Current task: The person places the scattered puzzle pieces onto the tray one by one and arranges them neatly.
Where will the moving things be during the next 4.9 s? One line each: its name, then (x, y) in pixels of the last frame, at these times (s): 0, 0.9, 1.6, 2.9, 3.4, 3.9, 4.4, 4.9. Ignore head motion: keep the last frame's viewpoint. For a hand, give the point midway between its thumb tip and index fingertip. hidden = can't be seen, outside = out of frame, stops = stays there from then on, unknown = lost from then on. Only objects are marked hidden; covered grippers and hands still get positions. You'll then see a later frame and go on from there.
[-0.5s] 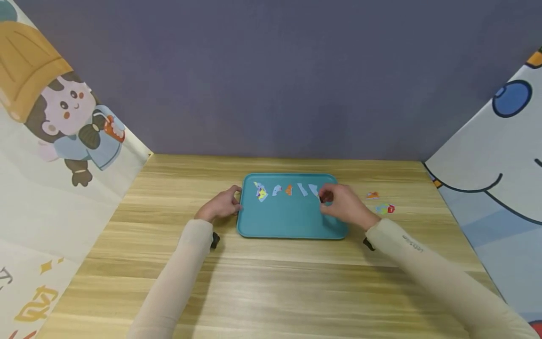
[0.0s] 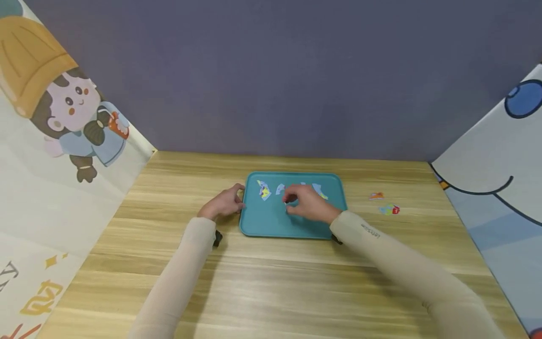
small light blue puzzle piece: (285, 201) (267, 207) (269, 212) stops
red, green and blue puzzle piece: (390, 210) (390, 210) (390, 210) (390, 210) (390, 210) (390, 210) (386, 210) (385, 224)
right hand: (287, 207) (269, 205) (275, 208) (344, 187) (378, 198) (389, 211) (392, 211) (392, 228)

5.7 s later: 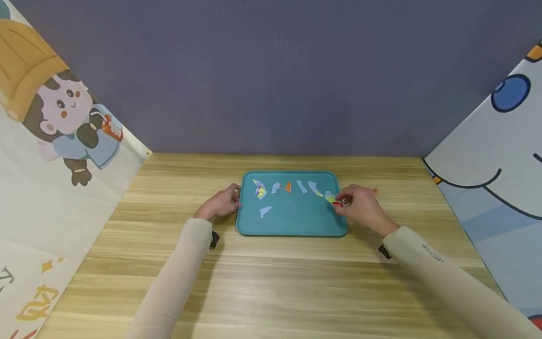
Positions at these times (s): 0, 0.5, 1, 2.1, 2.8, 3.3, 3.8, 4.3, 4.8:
red, green and blue puzzle piece: (334, 200) (300, 207) (288, 207) stops
orange puzzle piece: (375, 191) (375, 191) (375, 191) (375, 191) (375, 191) (372, 193) (370, 193) (367, 193) (363, 192)
right hand: (338, 205) (305, 212) (290, 212) (326, 194) (366, 187) (372, 192) (372, 193) (371, 193) (367, 192)

